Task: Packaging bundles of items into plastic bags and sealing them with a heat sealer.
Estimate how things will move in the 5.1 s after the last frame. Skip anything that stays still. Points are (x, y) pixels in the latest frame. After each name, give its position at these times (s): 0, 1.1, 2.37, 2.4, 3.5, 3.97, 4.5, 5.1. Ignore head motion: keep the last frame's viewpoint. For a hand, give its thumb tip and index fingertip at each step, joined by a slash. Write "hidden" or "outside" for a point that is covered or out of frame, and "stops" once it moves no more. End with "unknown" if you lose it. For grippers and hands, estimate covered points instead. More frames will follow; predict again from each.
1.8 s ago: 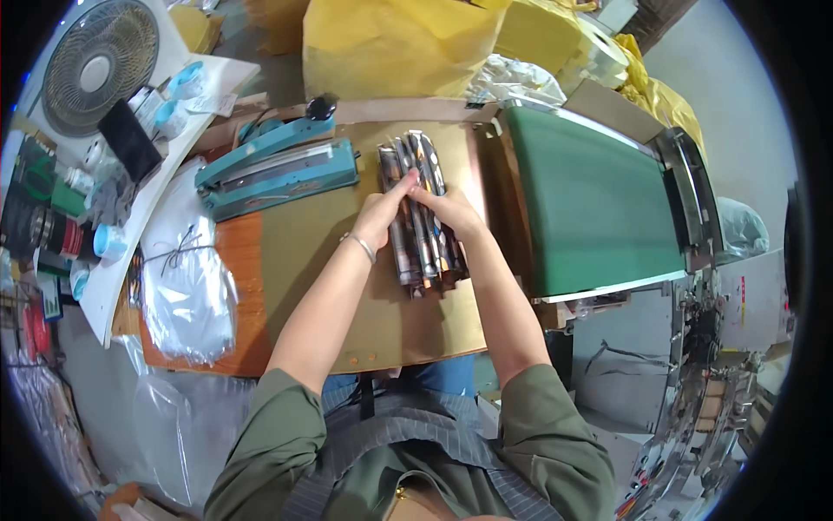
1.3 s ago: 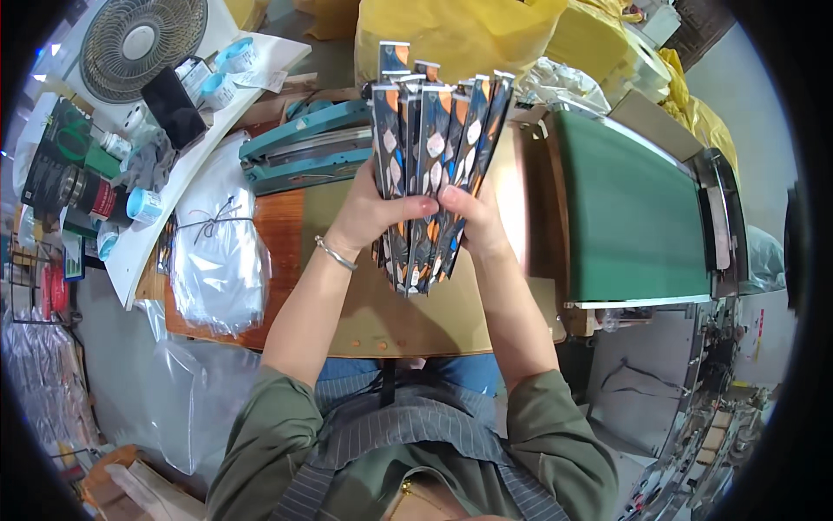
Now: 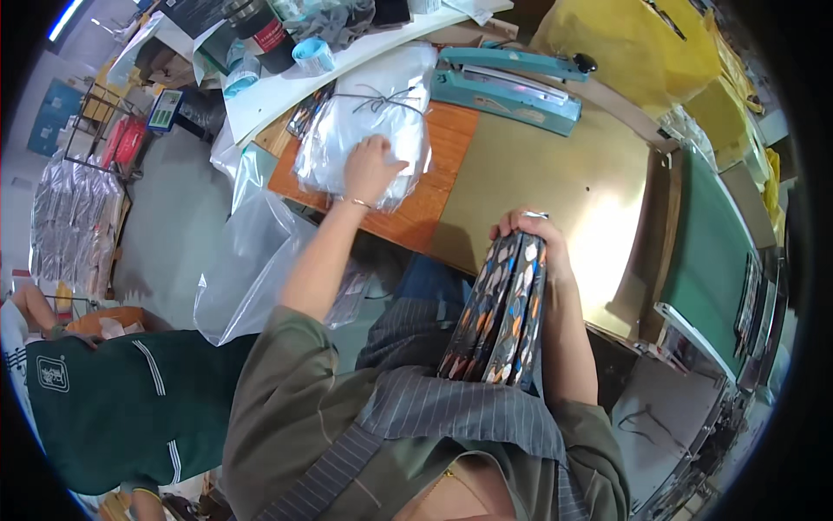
bundle of patterned stick packets: (501, 306) (521, 315) (604, 186) (607, 185) (504, 151) (502, 157) (515, 189) (497, 162)
small clear plastic bag: (364, 150) (535, 223) (606, 181) (609, 181) (505, 148) (502, 155) (516, 186) (498, 159)
small clear plastic bag: hidden (449, 200) (449, 200) (449, 200) hidden hidden (453, 169) (532, 219)
left hand: (410, 151)/(396, 148) (512, 287)/(485, 302) (596, 115)/(588, 122) (595, 116)/(589, 120) (512, 119)/(508, 121) (507, 126)/(504, 125) (468, 174)/(450, 170) (462, 187)/(483, 189)
right hand: (526, 221)/(516, 226) (554, 296)/(528, 291) (678, 172)/(678, 170) (674, 177)/(673, 174) (564, 48)/(576, 55) (571, 83)/(574, 93) (525, 228)/(563, 201) (528, 209)/(524, 214)

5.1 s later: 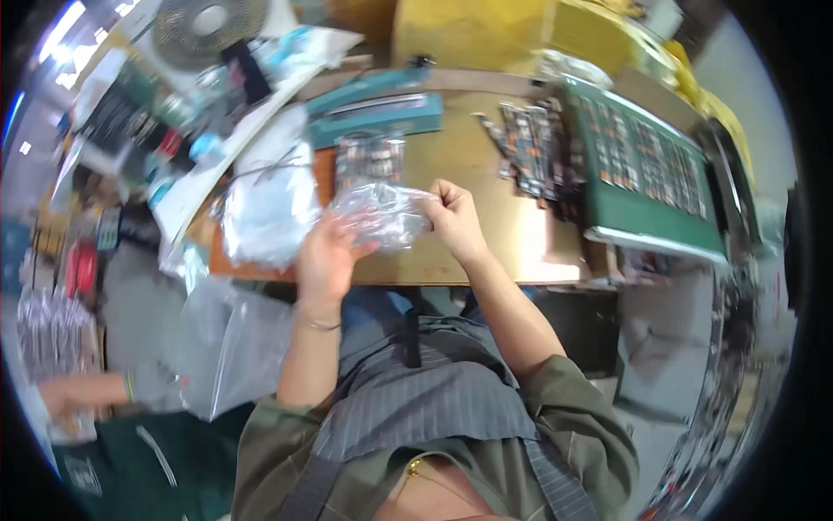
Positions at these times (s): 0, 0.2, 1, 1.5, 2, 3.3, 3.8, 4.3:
bundle of patterned stick packets: (534, 150) (534, 150) (490, 164) (497, 168) (478, 171) (469, 307) (471, 300) (506, 156)
small clear plastic bag: (377, 215) (423, 234) (426, 138) (434, 142) (421, 141) (420, 191) (472, 297) (512, 170)
left hand: (334, 215)/(354, 209) (363, 209)/(391, 191) (471, 167)/(450, 141) (478, 156)/(455, 144) (484, 142)/(479, 153) (476, 244)/(484, 213) (458, 361)/(428, 356) (459, 137)/(452, 147)
right hand: (402, 208)/(405, 214) (443, 229)/(447, 224) (631, 128)/(652, 137) (526, 147)/(559, 138) (486, 144)/(479, 151) (471, 211)/(456, 195) (488, 346)/(483, 344) (567, 130)/(564, 124)

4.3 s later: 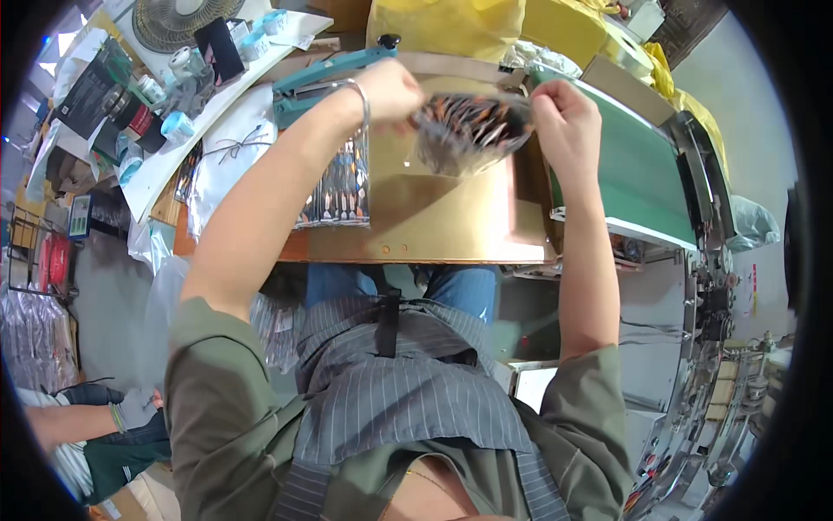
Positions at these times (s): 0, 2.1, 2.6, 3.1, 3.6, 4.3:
bundle of patterned stick packets: (338, 185) (338, 185) (338, 185) (328, 197) (113, 284) hidden
small clear plastic bag: (338, 185) (338, 185) (338, 185) (329, 197) (114, 284) hidden
bundle of patterned stick packets: (469, 130) (354, 144) (348, 154) (325, 168) (102, 276) hidden
small clear plastic bag: (469, 133) (354, 142) (348, 152) (325, 168) (102, 276) hidden
teal heat sealer: (319, 85) (341, 87) (337, 99) (341, 91) stops
large clear plastic bag: (167, 306) (167, 306) (167, 306) (167, 306) (185, 347) (178, 330)
left hand: (421, 109)/(413, 119) (348, 117)/(346, 118) (315, 157)/(287, 152) (303, 159)/(307, 176) (173, 359)/(150, 348) (186, 334)/(184, 335)
right hand: (530, 102)/(528, 98) (384, 48)/(395, 48) (390, 63)/(396, 69) (337, 168)/(345, 161) (117, 288)/(120, 272) (182, 264)/(160, 240)

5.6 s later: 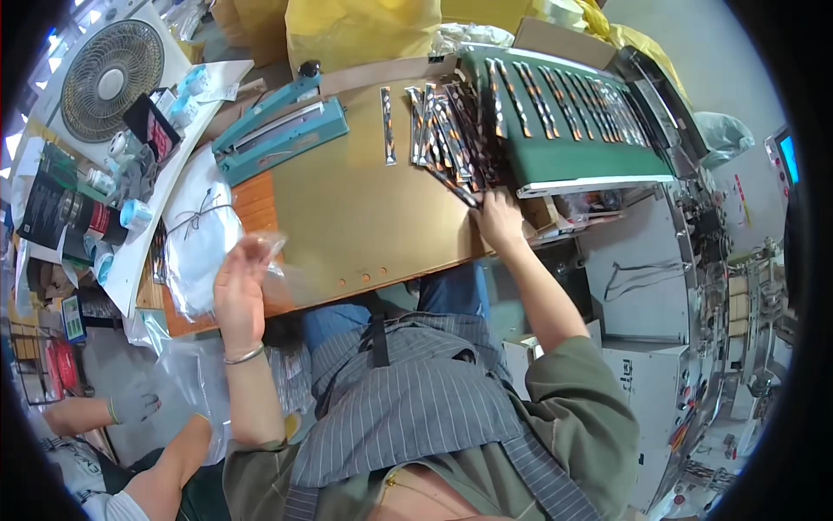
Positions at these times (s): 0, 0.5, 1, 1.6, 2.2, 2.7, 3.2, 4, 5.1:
bundle of patterned stick packets: (449, 137) (449, 137) (405, 147) (414, 156) (419, 148) (376, 166) (352, 129) (391, 276) (310, 225)
small clear plastic bag: (273, 267) (321, 194) (318, 165) (317, 159) (334, 161) (317, 172) (279, 127) hidden (309, 220)
left hand: (228, 249)/(240, 228) (366, 170)/(371, 177) (384, 157)/(361, 141) (375, 165)/(359, 147) (391, 144)/(370, 136) (371, 133)/(374, 140) (365, 181)/(331, 112) (371, 235)/(387, 245) (312, 225)/(288, 246)
right hand: (473, 210)/(488, 202) (398, 173)/(409, 156) (394, 131)/(421, 124) (624, 141)/(640, 150) (417, 120)/(453, 94) (373, 136)/(373, 141) (356, 171)/(351, 125) (359, 207)/(341, 189) (383, 182)/(383, 192)

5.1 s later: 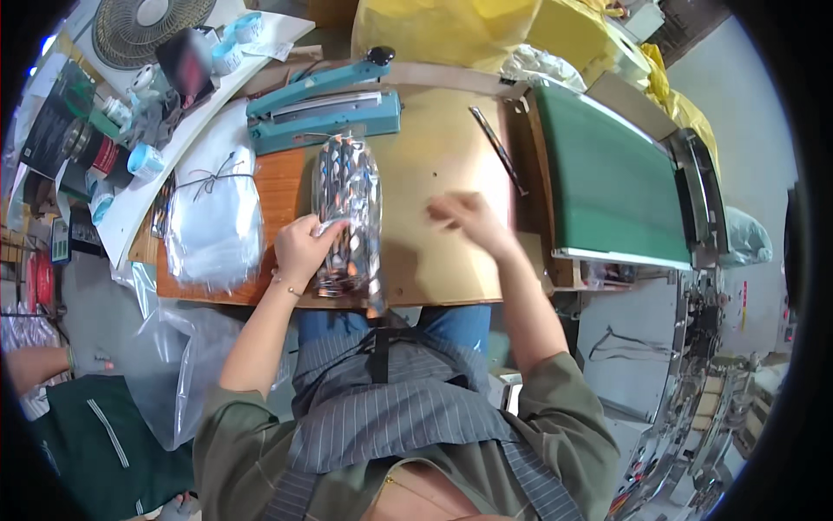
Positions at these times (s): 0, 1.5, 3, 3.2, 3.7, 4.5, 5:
bundle of patterned stick packets: (346, 221) (434, 211) (334, 162) (337, 166) (305, 202) stops
small clear plastic bag: (346, 215) (434, 204) (334, 161) (338, 166) (305, 200) stops
small clear plastic bag: hidden hidden hidden hidden hidden (371, 201) (255, 188)
teal heat sealer: (323, 112) (323, 112) (326, 104) (324, 108) (338, 103) stops
left hand: (348, 222)/(316, 236) (361, 149)/(359, 155) (332, 145)/(330, 141) (334, 168)/(333, 162) (283, 182)/(273, 177) (314, 189)/(337, 195) (328, 148)/(316, 128)
right hand: (436, 200)/(430, 208) (504, 129)/(499, 125) (388, 69)/(396, 76) (389, 72)/(397, 80) (433, 201)/(452, 169) (395, 212)/(407, 221) (423, 262)/(456, 230)

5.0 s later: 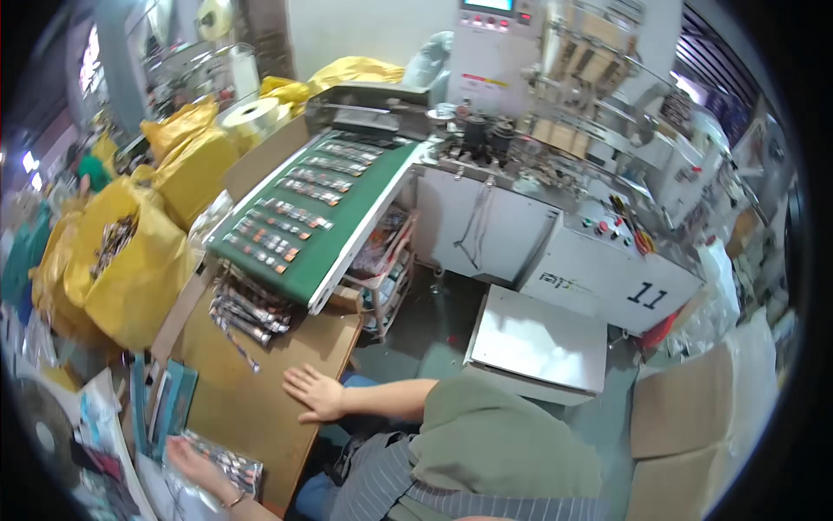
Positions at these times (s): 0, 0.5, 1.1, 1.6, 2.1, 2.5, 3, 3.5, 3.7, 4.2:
bundle of patterned stick packets: (250, 310) (250, 310) (227, 321) (229, 371) (235, 363) (232, 359) (223, 372) (180, 377) (187, 388) (289, 454)
small clear plastic bag: (193, 495) (202, 472) (212, 448) (211, 432) (213, 432) (213, 429) (222, 421) (167, 404) (181, 402) hidden
left hand: (182, 439)/(171, 437) (228, 401)/(198, 411) (232, 406)/(217, 411) (233, 391)/(215, 395) (242, 396)/(218, 396) (242, 390)/(218, 392) (204, 360)/(227, 363) (229, 401)/(173, 374) (237, 402)/(197, 378) (250, 434)/(257, 422)
right hand: (297, 418)/(284, 382) (315, 444)/(280, 391) (234, 347)/(228, 296) (213, 322)/(216, 310) (329, 194)/(354, 159) (269, 265)/(268, 236) (213, 364)/(224, 347) (212, 399)/(175, 334) (207, 411)/(176, 361) (246, 409)/(240, 419)

